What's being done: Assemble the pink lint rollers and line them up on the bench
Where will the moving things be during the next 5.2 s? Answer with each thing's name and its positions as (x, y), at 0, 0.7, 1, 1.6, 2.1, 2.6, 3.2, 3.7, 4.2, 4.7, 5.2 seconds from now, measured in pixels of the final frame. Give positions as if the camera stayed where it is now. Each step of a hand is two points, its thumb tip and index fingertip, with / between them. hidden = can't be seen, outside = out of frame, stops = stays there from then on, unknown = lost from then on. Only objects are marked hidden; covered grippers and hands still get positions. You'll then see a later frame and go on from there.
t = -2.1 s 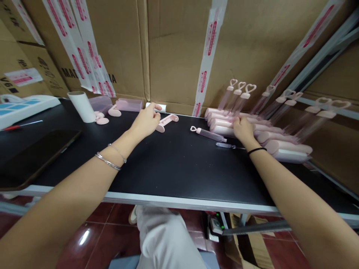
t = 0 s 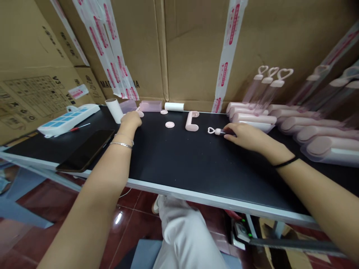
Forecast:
white lint roll: (115, 110) (122, 108) (211, 117) (207, 170) (213, 149) (209, 138) (209, 140) (208, 142) (206, 140) (228, 125) (222, 120)
pink round end cap: (170, 125) (170, 125) (170, 125) (171, 124) (188, 123) (200, 130) (200, 133) (209, 127) (219, 119) (233, 109) hidden
pink round end cap: (171, 134) (171, 134) (171, 134) (171, 134) (171, 134) (171, 134) (171, 134) (171, 134) (171, 134) (174, 136) (196, 123)
left hand: (145, 125)/(144, 120) (131, 92)/(121, 96) (195, 113)/(188, 115) (173, 125)/(168, 122) (191, 127)/(185, 126) (193, 138)/(204, 129) (195, 145)/(205, 133) (195, 149)/(204, 135) (192, 146)/(206, 122) (174, 139)/(175, 135) (199, 133)/(202, 109)
right hand: (225, 136)/(223, 133) (224, 132)/(222, 129) (215, 131)/(216, 109) (196, 163)/(192, 145) (210, 157)/(210, 139) (204, 147)/(207, 136) (204, 148)/(204, 135) (205, 150)/(204, 138) (204, 148)/(202, 128) (221, 125)/(232, 100) (223, 125)/(235, 101)

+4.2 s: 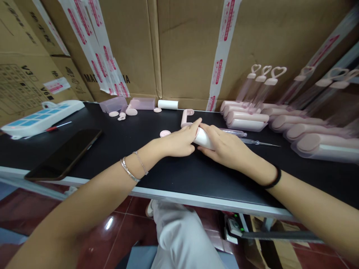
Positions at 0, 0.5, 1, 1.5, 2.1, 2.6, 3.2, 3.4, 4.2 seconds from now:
white lint roll: (204, 138) (227, 122) (222, 117) (220, 118) (220, 117) (213, 121) (220, 116) (221, 119) (211, 128)
pink round end cap: (217, 115) (232, 105) hidden hidden hidden hidden hidden hidden hidden
pink round end cap: (165, 134) (169, 134) (194, 119) (196, 118) (196, 115) (193, 118) hidden hidden hidden
left hand: (188, 145)/(202, 119) (169, 138)/(170, 133) (196, 131)/(199, 105) (198, 119)/(197, 97) (193, 109)/(203, 100) (193, 113)/(203, 106) (127, 89)/(130, 88) (115, 101)/(105, 91) (121, 107)/(106, 99)
right hand: (201, 146)/(199, 126) (219, 122)/(230, 96) (222, 122)/(234, 97) (226, 118)/(231, 111) (224, 120)/(230, 113) (216, 125)/(219, 120) (219, 120)/(233, 103) (219, 122)/(233, 102) (209, 129)/(218, 112)

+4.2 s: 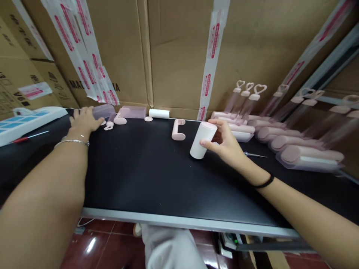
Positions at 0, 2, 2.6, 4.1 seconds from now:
white lint roll: (203, 140) (201, 139) (215, 127) (199, 141)
translucent purple roller cover: (104, 112) hidden (177, 133) (148, 126)
purple handle with heart loop: (111, 122) (111, 122) (111, 122) (119, 106)
right hand: (201, 141)/(209, 124) (201, 139)/(205, 121) (219, 124)/(222, 110) (202, 143)/(200, 129)

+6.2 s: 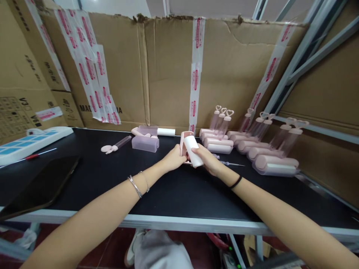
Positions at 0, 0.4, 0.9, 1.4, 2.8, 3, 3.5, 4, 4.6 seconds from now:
white lint roll: (193, 151) (196, 150) (188, 146) (187, 149) (201, 155) (209, 147) (210, 147) (206, 148) (206, 147)
pink roller frame: (184, 145) (184, 148) (180, 155) (177, 159) (191, 154) (197, 143) (202, 138) (200, 140) (199, 140)
left hand: (190, 159)/(186, 150) (190, 151)/(184, 133) (180, 138)/(180, 133) (186, 134)/(187, 135) (200, 162)/(195, 135) (204, 168)/(203, 153) (207, 165)/(204, 161) (204, 163)/(199, 162) (208, 163)/(200, 166)
right hand: (190, 149)/(189, 148) (191, 151)/(189, 142) (184, 154)/(184, 139) (185, 157)/(185, 146) (194, 149)/(195, 134) (206, 139)/(207, 128) (208, 135)/(210, 131) (205, 137)/(208, 133) (203, 138)/(206, 132)

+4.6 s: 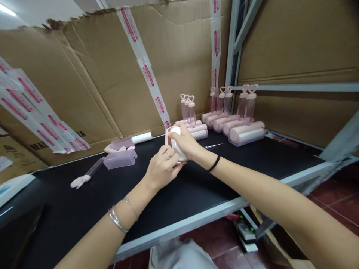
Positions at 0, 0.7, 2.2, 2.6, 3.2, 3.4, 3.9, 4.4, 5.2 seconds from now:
white lint roll: (178, 143) (179, 140) (184, 134) (183, 137) (181, 141) (180, 141) (177, 145) (174, 153) (173, 151)
pink roller frame: (168, 139) (166, 134) (157, 138) (166, 140) (169, 142) (168, 142) (167, 143) (161, 149) (169, 158)
left hand: (183, 160)/(176, 166) (179, 162)/(177, 161) (171, 153)/(169, 151) (173, 149)/(180, 157) (172, 152)/(177, 158) (170, 150)/(176, 159) (168, 149)/(173, 160) (165, 152)/(162, 139) (164, 152)/(167, 147)
right hand: (172, 135)/(173, 128) (171, 131)/(170, 122) (181, 119)/(181, 111) unknown

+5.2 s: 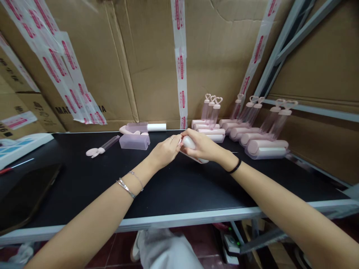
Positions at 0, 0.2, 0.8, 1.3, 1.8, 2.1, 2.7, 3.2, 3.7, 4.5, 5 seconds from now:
white lint roll: (191, 145) (188, 145) (186, 141) (187, 147) (186, 151) (184, 147) (181, 135) (169, 148) (149, 135) (153, 137) (154, 141)
pink roller frame: (184, 151) (181, 150) (186, 152) (179, 146) (180, 152) (176, 150) (186, 142) (179, 148) (158, 134) (161, 136) (162, 141)
purple handle with heart loop: hidden hidden hidden hidden hidden hidden hidden hidden (196, 128) (197, 129) (181, 144)
left hand: (182, 144)/(183, 140) (181, 144)/(182, 141) (178, 141)/(178, 133) (183, 152)/(183, 139) (184, 151)/(185, 149) (185, 148)/(182, 140) (178, 146)/(171, 134) (178, 146)/(175, 136) (154, 127)/(155, 130) (158, 127)/(160, 131) (160, 128)/(161, 132)
right hand: (184, 149)/(180, 141) (184, 149)/(179, 141) (182, 148)/(178, 139) (185, 154)/(179, 139) (186, 158)/(177, 145) (184, 154)/(180, 134) (186, 136)/(185, 137) (186, 139)/(183, 141) (194, 136)/(193, 133) (199, 130)/(193, 125) (185, 150)/(180, 144)

